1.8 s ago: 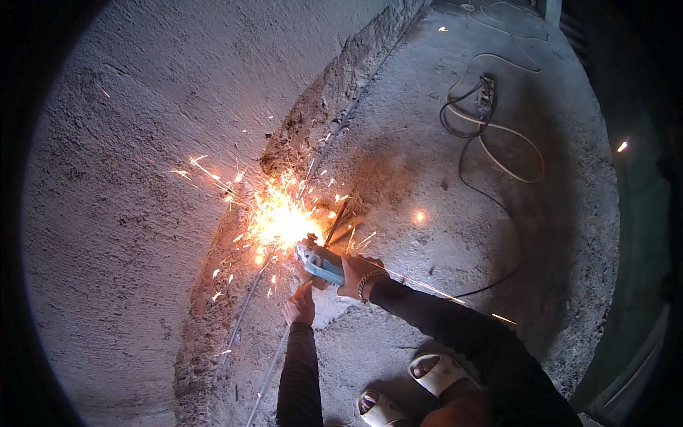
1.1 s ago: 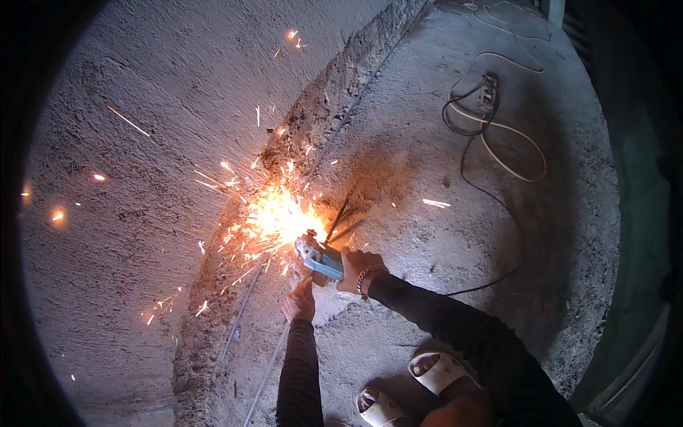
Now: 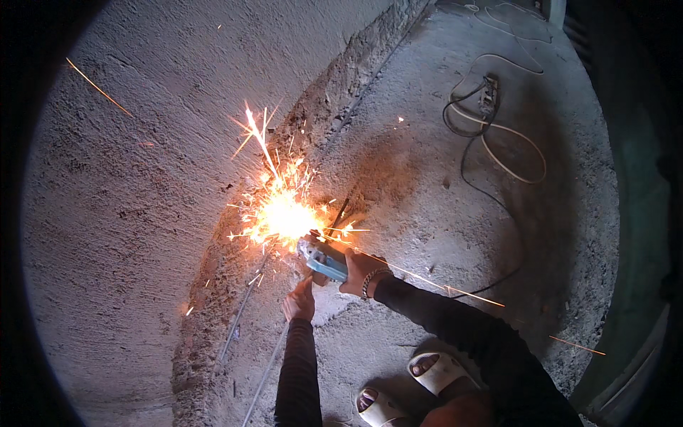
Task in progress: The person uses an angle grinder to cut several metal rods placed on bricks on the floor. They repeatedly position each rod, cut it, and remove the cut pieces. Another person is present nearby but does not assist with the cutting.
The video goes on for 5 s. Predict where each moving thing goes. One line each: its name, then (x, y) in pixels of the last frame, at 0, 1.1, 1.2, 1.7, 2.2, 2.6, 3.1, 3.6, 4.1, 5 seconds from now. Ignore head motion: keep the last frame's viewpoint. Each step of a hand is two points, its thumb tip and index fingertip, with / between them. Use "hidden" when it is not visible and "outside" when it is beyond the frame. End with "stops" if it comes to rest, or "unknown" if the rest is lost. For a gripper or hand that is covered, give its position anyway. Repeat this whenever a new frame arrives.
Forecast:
teal angle grinder: (324, 259) (322, 262) (323, 259) (323, 258) (323, 258) (324, 259) (327, 262) (330, 266) (361, 269) (391, 296)
left hand: (309, 280)/(308, 283) (309, 281)/(308, 284) (309, 279)/(308, 284) (309, 279)/(308, 283) (310, 279)/(309, 282) (310, 280)/(308, 282) (311, 280)/(309, 281) (310, 280)/(308, 285) (359, 284)/(372, 285) (391, 290)/(403, 279)
right hand: (345, 287)/(351, 260) (343, 286)/(350, 261) (343, 285)/(350, 261) (342, 285)/(350, 259) (343, 286)/(350, 260) (344, 286)/(350, 259) (347, 288)/(354, 262) (346, 287)/(353, 259) (373, 297)/(387, 272) (411, 325)/(414, 294)

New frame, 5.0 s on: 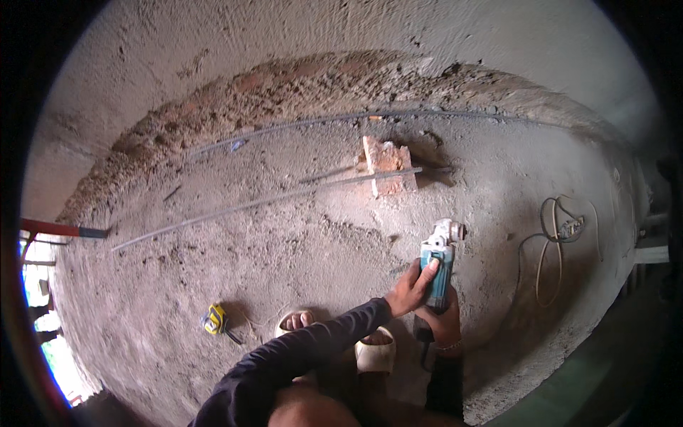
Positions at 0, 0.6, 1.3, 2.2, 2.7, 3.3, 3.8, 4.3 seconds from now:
teal angle grinder: (437, 269) (479, 287) (477, 284) stops
left hand: (434, 263)/(434, 261) (351, 281)/(348, 281) (335, 342)/(336, 336) stops
right hand: (415, 302)/(434, 280) (462, 318)/(491, 305) (458, 314)/(490, 303) (415, 274)/(414, 269) (447, 168)/(442, 165) (430, 190)/(432, 166) (425, 191)/(428, 166) (427, 193)/(430, 174)

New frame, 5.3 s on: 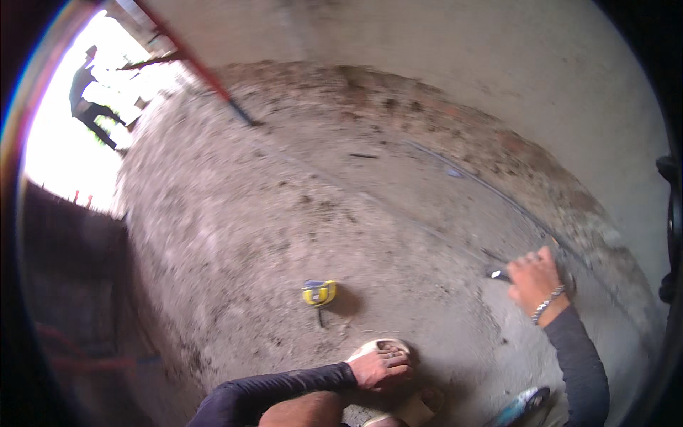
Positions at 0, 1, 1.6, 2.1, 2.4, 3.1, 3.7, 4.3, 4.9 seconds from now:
bunch of short rebar pieces: (502, 275) (265, 223) stops
short rebar piece: (510, 265) (510, 265) (510, 265) (510, 265) (510, 265) (502, 265) (500, 265) (515, 256) (532, 245)
left hand: (388, 389)/(412, 372) (370, 369)/(379, 361) (397, 387)/(405, 381) (406, 366)/(416, 353) (392, 379)/(410, 368) (383, 378)/(397, 365) (384, 373)/(393, 365) (379, 376)/(389, 364) (368, 372)/(375, 365)
right hand: (513, 284)/(515, 275) (368, 293)/(354, 284) outside (504, 383)/(509, 373) (528, 278)/(530, 266) (508, 271)/(511, 264) (506, 268)/(510, 262) (506, 267)/(508, 263) (532, 250)/(535, 245)

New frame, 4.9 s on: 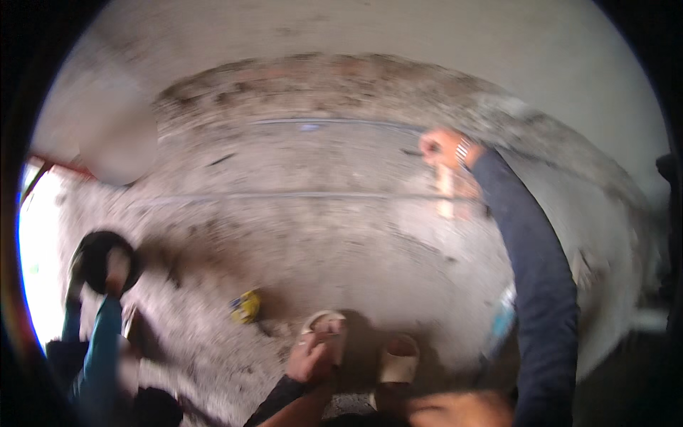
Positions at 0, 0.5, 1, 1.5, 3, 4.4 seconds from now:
short rebar piece: (422, 154) (457, 193) (470, 200) stops
left hand: (331, 354)/(331, 345) (332, 342)/(338, 337) (326, 349)/(331, 341) (358, 343)/(356, 332) (363, 357)/(358, 342) (360, 355)/(361, 345)
right hand: (428, 159)/(428, 152) (467, 197)/(470, 194) (467, 157)/(478, 156) (397, 362)/(391, 351) (378, 366)/(380, 352) (385, 367)/(383, 354)

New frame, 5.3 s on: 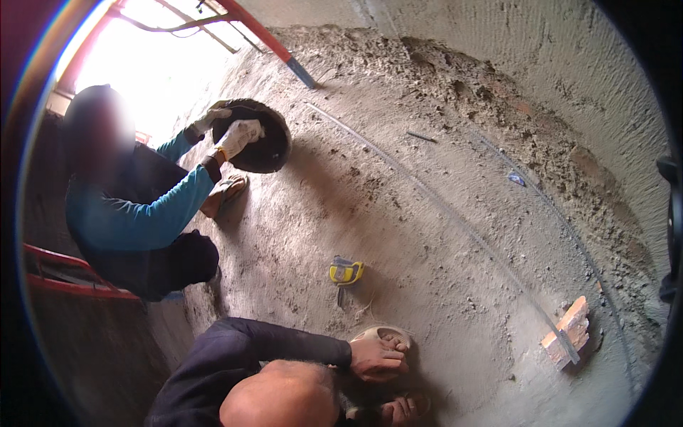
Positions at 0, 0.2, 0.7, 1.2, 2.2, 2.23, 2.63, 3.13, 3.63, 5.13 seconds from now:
left hand: (389, 379)/(404, 369) (409, 412)/(430, 397) (443, 401)/(438, 396) (461, 406)/(472, 395) (480, 274)/(515, 264) (478, 275)/(512, 268) (557, 304)/(578, 295) (565, 335)/(600, 338) (563, 334)/(597, 337) (565, 338)/(592, 335)
right hand: (386, 405)/(391, 402) (389, 398)/(395, 393) (424, 402)/(430, 393) (449, 412)/(435, 417) (394, 401)/(416, 400) (395, 402)/(417, 401) (396, 404)/(416, 402) (399, 404)/(418, 402) (388, 401)/(411, 399) (398, 402)/(418, 399)

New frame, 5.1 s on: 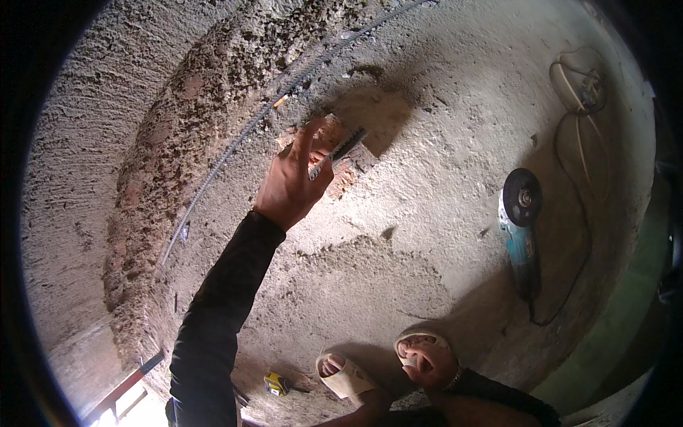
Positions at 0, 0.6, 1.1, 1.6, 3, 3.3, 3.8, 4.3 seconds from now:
left hand: (331, 163)/(322, 117) (245, 195)/(240, 181) (374, 364)/(376, 355) (391, 353)/(388, 344) (365, 389)/(364, 382) (358, 381)/(363, 379) (348, 342)/(350, 356) (373, 383)/(378, 370)
right hand: (405, 370)/(409, 347) (495, 305)/(520, 290) (522, 260)/(546, 246) (434, 326)/(455, 290) (359, 374)/(352, 337) (366, 374)/(362, 336) (509, 281)/(539, 262) (522, 258)/(543, 232)

